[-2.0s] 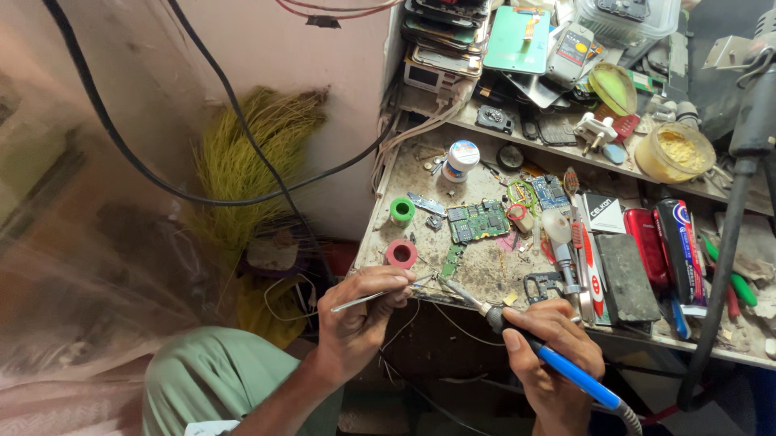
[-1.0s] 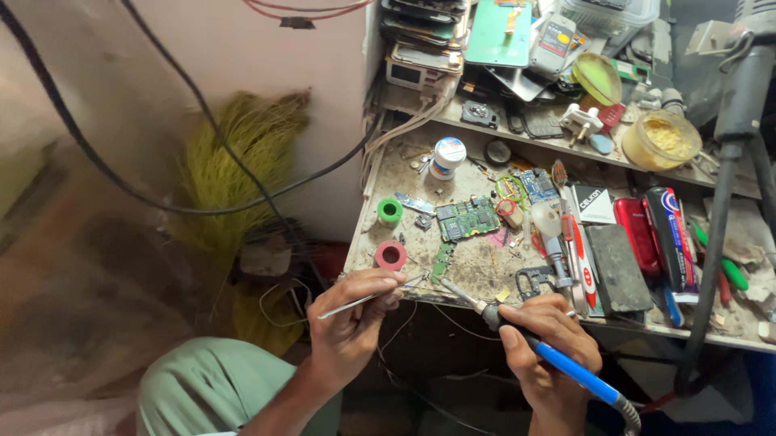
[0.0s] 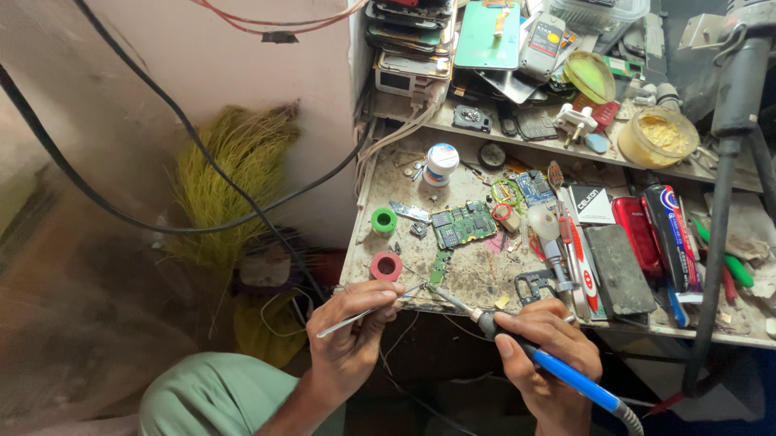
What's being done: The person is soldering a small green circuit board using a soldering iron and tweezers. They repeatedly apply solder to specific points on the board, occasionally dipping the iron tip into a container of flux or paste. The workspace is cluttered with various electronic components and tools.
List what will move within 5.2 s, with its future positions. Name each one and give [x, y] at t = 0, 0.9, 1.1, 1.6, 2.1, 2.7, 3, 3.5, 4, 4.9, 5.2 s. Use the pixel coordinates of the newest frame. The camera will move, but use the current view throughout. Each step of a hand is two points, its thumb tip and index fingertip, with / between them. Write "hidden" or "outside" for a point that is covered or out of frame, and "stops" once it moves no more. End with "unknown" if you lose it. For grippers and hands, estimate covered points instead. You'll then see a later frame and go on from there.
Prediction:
metal tweezers: [367, 311] [367, 310] [364, 310] [363, 311] [365, 309] [379, 321] stops
right hand: [498, 336]/[502, 314] [499, 337]/[503, 315] [497, 336]/[501, 316] [491, 337]/[497, 314] [504, 334]/[509, 311] [505, 326]/[513, 303] stops

